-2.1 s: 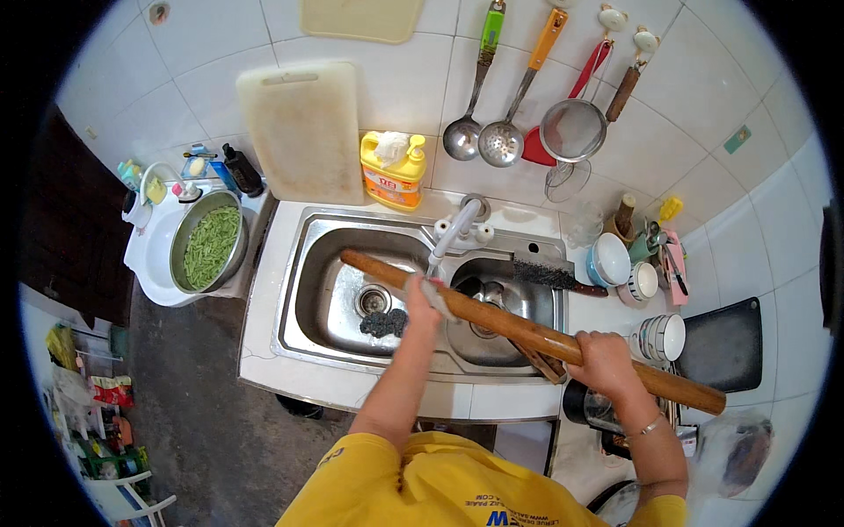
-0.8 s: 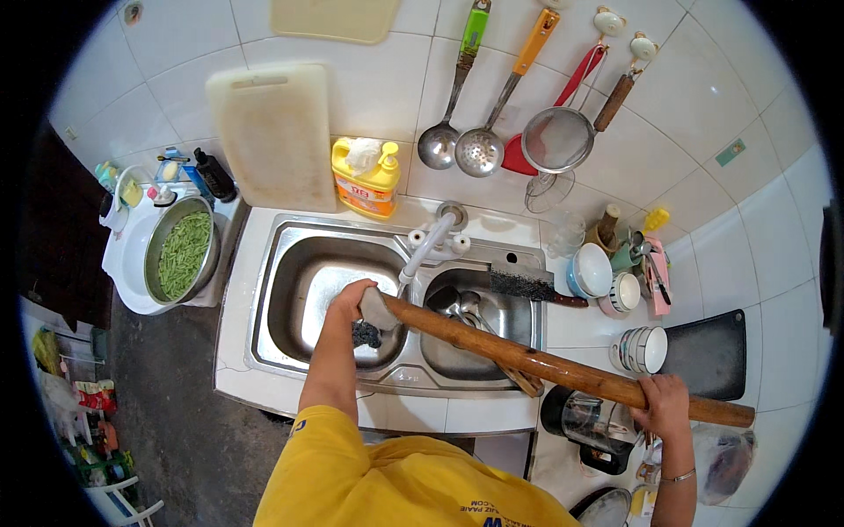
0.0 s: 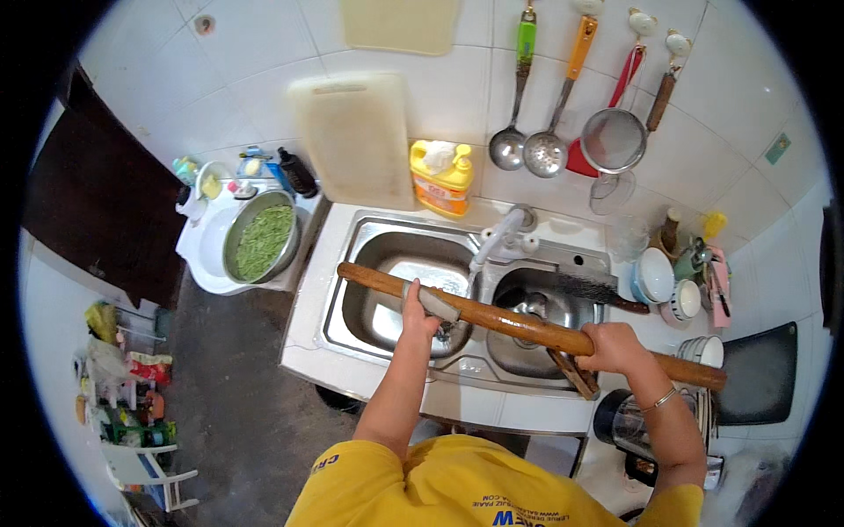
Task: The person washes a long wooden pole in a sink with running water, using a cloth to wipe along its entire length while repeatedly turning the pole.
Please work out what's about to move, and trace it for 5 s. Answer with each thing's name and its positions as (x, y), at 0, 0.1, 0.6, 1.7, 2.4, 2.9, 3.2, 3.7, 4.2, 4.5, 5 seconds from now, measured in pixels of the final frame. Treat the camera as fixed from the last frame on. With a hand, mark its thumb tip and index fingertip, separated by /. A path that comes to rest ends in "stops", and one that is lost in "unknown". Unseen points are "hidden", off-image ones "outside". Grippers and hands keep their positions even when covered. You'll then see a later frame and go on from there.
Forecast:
long wooden pole: (522, 327) (521, 318) (495, 310) (450, 300) (443, 300) (442, 297) (450, 309) (464, 307) (469, 306) (434, 313) (416, 308)
small grey cloth: (438, 306) (435, 303) (413, 302) (440, 289) (404, 292) (434, 294) (449, 309) (504, 313) (566, 311) (520, 308) (417, 308)
left hand: (417, 277)/(429, 280) (410, 278)/(422, 279) (387, 278)/(402, 280) (428, 279)/(446, 282) (378, 291)/(370, 286) (381, 273)/(371, 286) (395, 281)/(385, 294) (387, 274)/(380, 280) (411, 311)/(410, 292) (367, 326)/(367, 303) (357, 320)/(351, 293)
right hand: (587, 352)/(596, 332) (585, 346)/(592, 326) (560, 335)/(564, 315) (446, 298)/(443, 281) (418, 306)/(412, 289) (422, 317)/(427, 286) (452, 320)/(453, 298) (514, 317)/(511, 305) (567, 324)/(570, 302) (530, 321)/(529, 298) (383, 319)/(379, 298)

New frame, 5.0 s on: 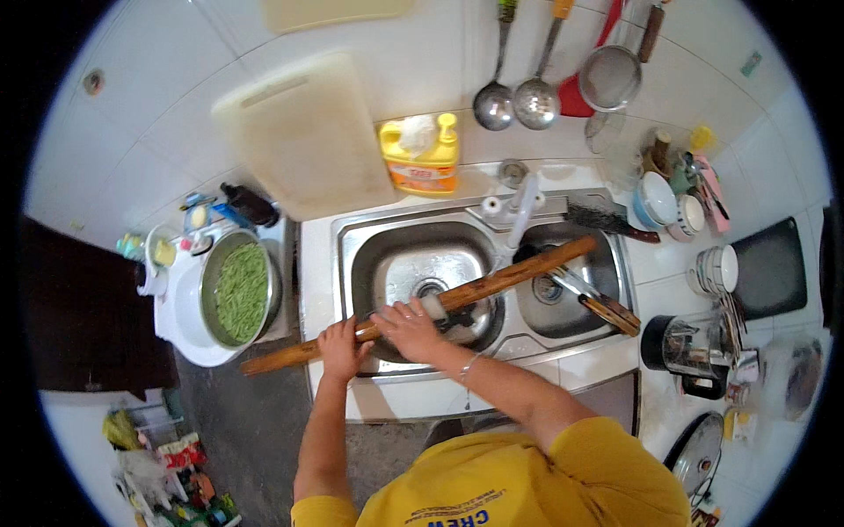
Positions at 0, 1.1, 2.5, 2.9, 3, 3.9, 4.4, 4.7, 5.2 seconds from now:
small grey cloth: (429, 310) (583, 265) (429, 313) (523, 257) (522, 259) (510, 261) (471, 295) (448, 314) (441, 337)
left hand: (370, 344)/(352, 319) (369, 351)/(345, 329) (351, 339)/(335, 339) (375, 343)/(364, 325) (399, 339)/(388, 316) (448, 317)/(435, 295) (451, 321)/(439, 300) (449, 299)/(436, 303) (445, 299)/(433, 291)
right hand: (397, 334)/(384, 313) (587, 243)/(577, 246) (425, 327)/(419, 303) (530, 266)/(527, 246) (529, 265)/(527, 247) (519, 262)/(513, 249) (517, 209)/(521, 199) (499, 226)/(496, 217) (483, 215)/(485, 202)

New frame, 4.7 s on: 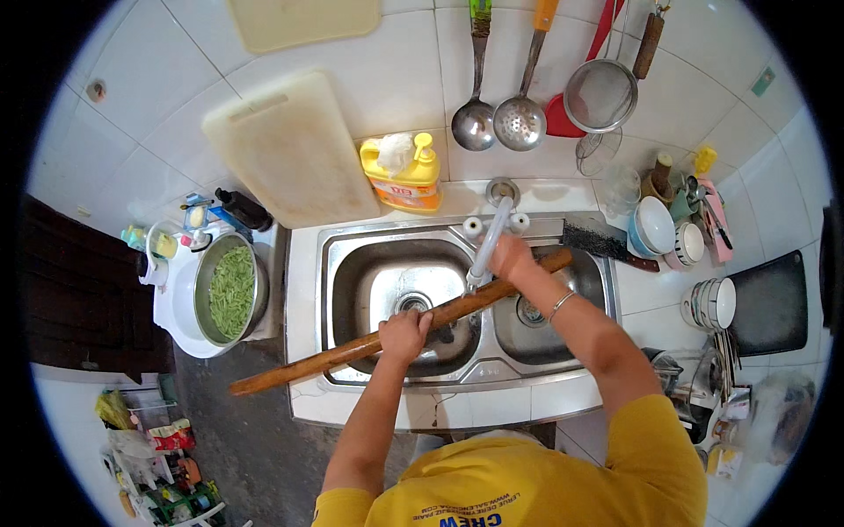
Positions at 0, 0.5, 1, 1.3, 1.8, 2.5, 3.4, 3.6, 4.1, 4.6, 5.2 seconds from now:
long wooden pole: (411, 325) (412, 325) (410, 336) (409, 338) (418, 333) (420, 335) (404, 337) (404, 337) (412, 335) (423, 332) (398, 345)
small grey cloth: (429, 329) (418, 351) (435, 310) (482, 310) (439, 323) (584, 272) (482, 359) (483, 357) (492, 362) stops
left hand: (429, 315)/(417, 318) (425, 315)/(414, 306) (405, 350)/(386, 341) (407, 352)/(388, 341) (400, 355)/(381, 337) (400, 357)/(380, 342) (396, 356)/(385, 336) (395, 356)/(385, 334) (406, 354)/(397, 331) (405, 354)/(394, 341) (419, 344)/(401, 337)
right hand: (485, 247)/(484, 237) (472, 234)/(475, 221) (446, 315)/(439, 304) (483, 321)/(478, 296) (440, 337)/(430, 315) (566, 278)/(583, 265) (496, 361)/(498, 344) (497, 352)/(500, 339) (527, 280)/(521, 284) (555, 254)/(567, 256) (548, 262)/(547, 266)

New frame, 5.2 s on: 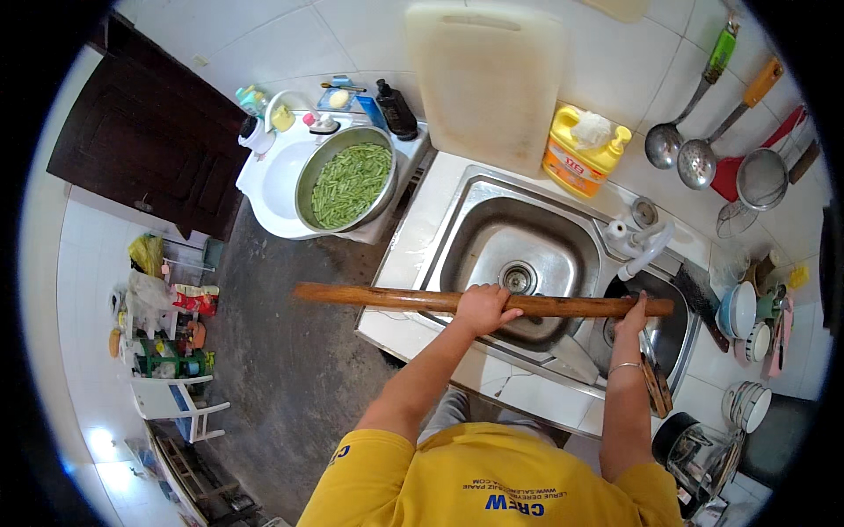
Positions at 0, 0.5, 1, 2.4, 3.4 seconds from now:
long wooden pole: (491, 304) (483, 306) (483, 311) (312, 404) outside
left hand: (518, 313)/(503, 298) (351, 297)/(339, 283) (320, 278)/(307, 278) (272, 411)/(283, 404) outside
right hand: (648, 293)/(643, 296) (652, 293)/(644, 298) (672, 301)/(667, 306) (446, 301)/(421, 313) (225, 516)/(226, 515)

